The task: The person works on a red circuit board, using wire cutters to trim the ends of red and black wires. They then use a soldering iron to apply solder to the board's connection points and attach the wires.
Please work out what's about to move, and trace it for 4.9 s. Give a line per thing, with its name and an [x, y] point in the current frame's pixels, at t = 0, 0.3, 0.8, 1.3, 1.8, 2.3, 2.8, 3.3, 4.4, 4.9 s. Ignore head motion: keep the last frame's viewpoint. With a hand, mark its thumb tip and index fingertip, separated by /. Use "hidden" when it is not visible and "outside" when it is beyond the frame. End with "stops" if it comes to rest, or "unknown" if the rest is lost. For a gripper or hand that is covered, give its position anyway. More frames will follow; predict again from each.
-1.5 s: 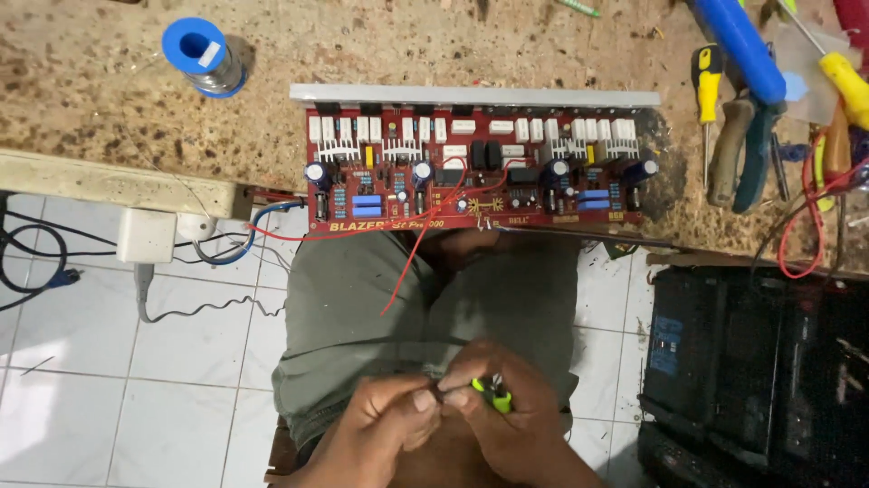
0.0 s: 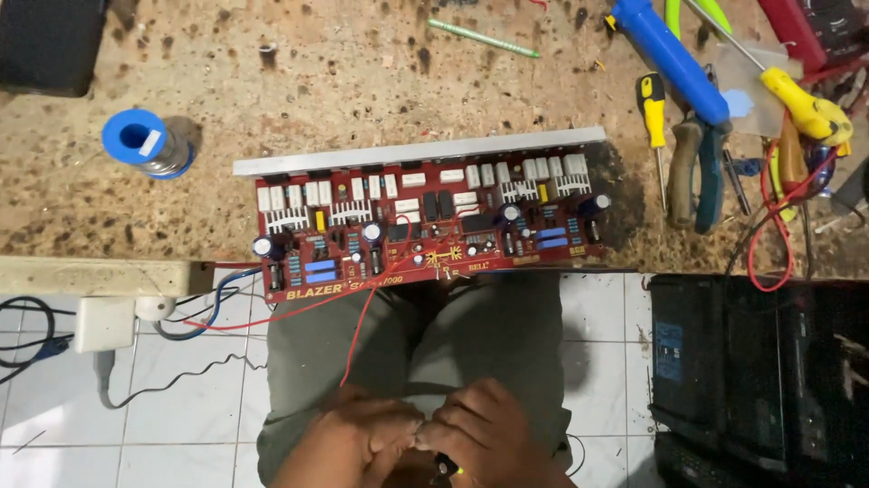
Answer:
green-handled wire cutters: [449, 468] [459, 439] [475, 425] [482, 419] [557, 390] [688, 194] [656, 188] stops
thin black wire: hidden hidden hidden hidden hidden hidden [427, 389] [427, 399] [412, 395] [404, 394]
left hand: [415, 436]/[405, 446] [422, 414]/[426, 410] [446, 415]/[451, 413] [457, 405]/[462, 402] [449, 400]/[437, 398] [416, 376]/[406, 375] [437, 410]/[441, 397] [427, 413]/[427, 412] [411, 404]/[425, 416] [409, 398]/[403, 396]
right hand: [449, 476]/[422, 432] [463, 456]/[443, 409] [469, 438]/[457, 403] [475, 405]/[464, 389] [538, 362]/[527, 365] [660, 178]/[690, 166] [432, 388]/[419, 377] [442, 369]/[424, 373] [418, 384]/[414, 384] [417, 391]/[416, 392]

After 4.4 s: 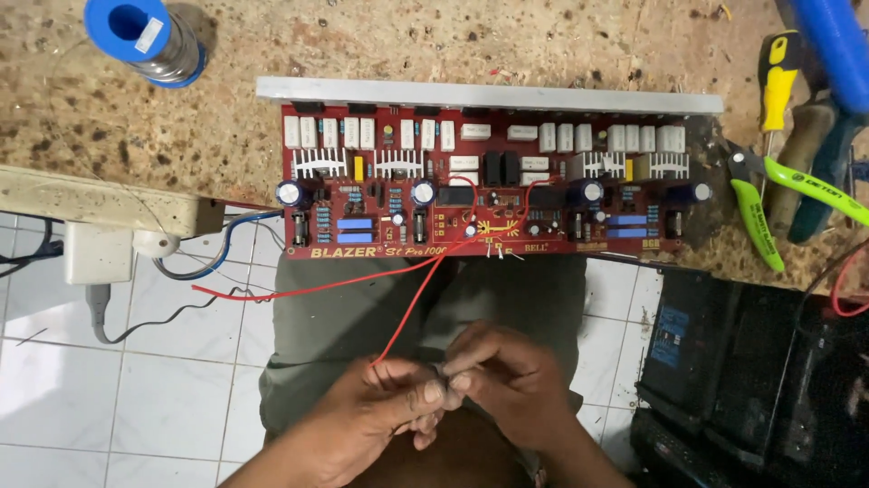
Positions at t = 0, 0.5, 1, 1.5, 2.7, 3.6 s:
thin black wire: [445, 382] [433, 378] [439, 377] [442, 362] [422, 380] [373, 305]
left hand: [442, 391]/[453, 404] [435, 379]/[429, 376] [438, 383]/[447, 381] [433, 371]/[437, 359] [423, 365]/[422, 361] [377, 316]/[383, 321]
right hand: [457, 375]/[450, 373] [455, 384]/[450, 380] [459, 368]/[450, 371] [441, 368]/[440, 345] [438, 379]/[433, 374] [420, 368]/[428, 369]

